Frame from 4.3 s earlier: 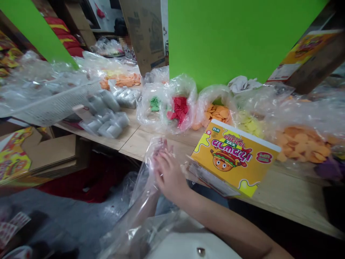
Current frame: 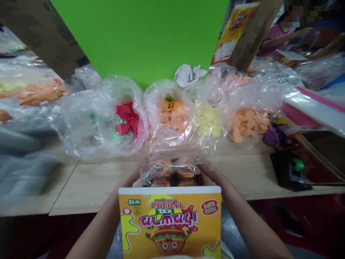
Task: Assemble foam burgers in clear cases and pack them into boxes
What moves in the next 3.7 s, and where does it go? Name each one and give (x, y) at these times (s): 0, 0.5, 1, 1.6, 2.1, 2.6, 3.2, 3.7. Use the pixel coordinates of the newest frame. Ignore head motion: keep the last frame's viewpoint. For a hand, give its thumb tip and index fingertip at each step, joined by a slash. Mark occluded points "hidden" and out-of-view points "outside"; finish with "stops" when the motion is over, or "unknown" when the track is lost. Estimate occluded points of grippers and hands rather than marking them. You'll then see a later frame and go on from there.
clear plastic wrapping bag: (174, 162) (170, 162) (166, 161) (160, 154) (157, 155) (158, 153) (163, 165) (158, 167)

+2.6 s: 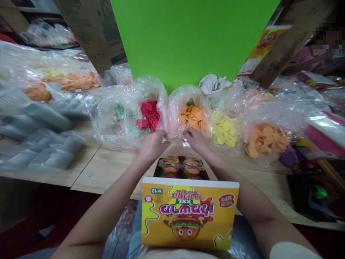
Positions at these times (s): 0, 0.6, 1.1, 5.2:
yellow burger display box: (187, 203) (187, 203) (187, 203) (191, 180)
clear plastic wrapping bag: (177, 150) (185, 161) (184, 161) (194, 201)
left hand: (168, 142)/(167, 139) (152, 165)/(152, 167) (151, 163)/(149, 165) (169, 203)/(167, 189)
right hand: (186, 133)/(184, 137) (226, 160)/(222, 162) (225, 170)/(218, 164) (207, 204)/(211, 190)

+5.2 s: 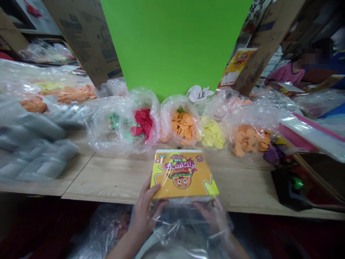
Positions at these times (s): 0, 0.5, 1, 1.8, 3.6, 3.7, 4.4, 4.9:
yellow burger display box: (182, 178) (179, 162) stops
clear plastic wrapping bag: (184, 198) (179, 154) (174, 151) (164, 144) (168, 146) (169, 148) (167, 167) (173, 167)
left hand: (161, 201)/(158, 185) (161, 141)/(160, 139) unknown
right hand: (197, 199)/(201, 187) (201, 148)/(203, 143) (193, 168)/(186, 168) (151, 113)/(141, 105) unknown

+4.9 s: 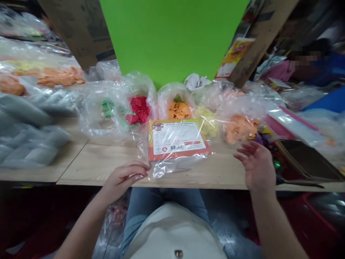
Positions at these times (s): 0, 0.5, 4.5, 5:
yellow burger display box: (177, 145) (177, 145) (168, 173) outside
clear plastic wrapping bag: (172, 149) (171, 148) (167, 173) outside
left hand: (141, 176)/(147, 178) (139, 180)/(148, 175) (133, 176)/(139, 166) unknown
right hand: (261, 150)/(251, 144) (249, 134)/(249, 140) unknown

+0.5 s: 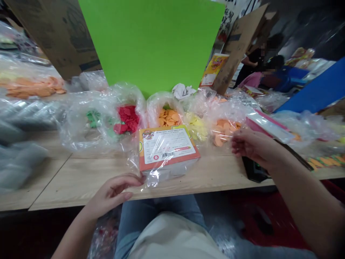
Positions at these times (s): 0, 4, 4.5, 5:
yellow burger display box: (168, 153) (162, 180) outside hidden
clear plastic wrapping bag: (162, 155) (159, 182) hidden hidden
left hand: (130, 193)/(140, 186) (123, 189)/(129, 178) unknown

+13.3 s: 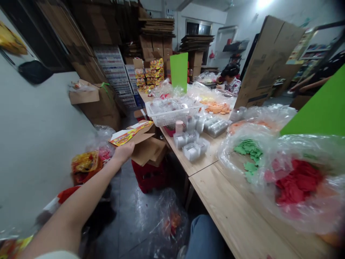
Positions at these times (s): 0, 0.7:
flat printed cardboard box blank: (135, 135) (134, 234)

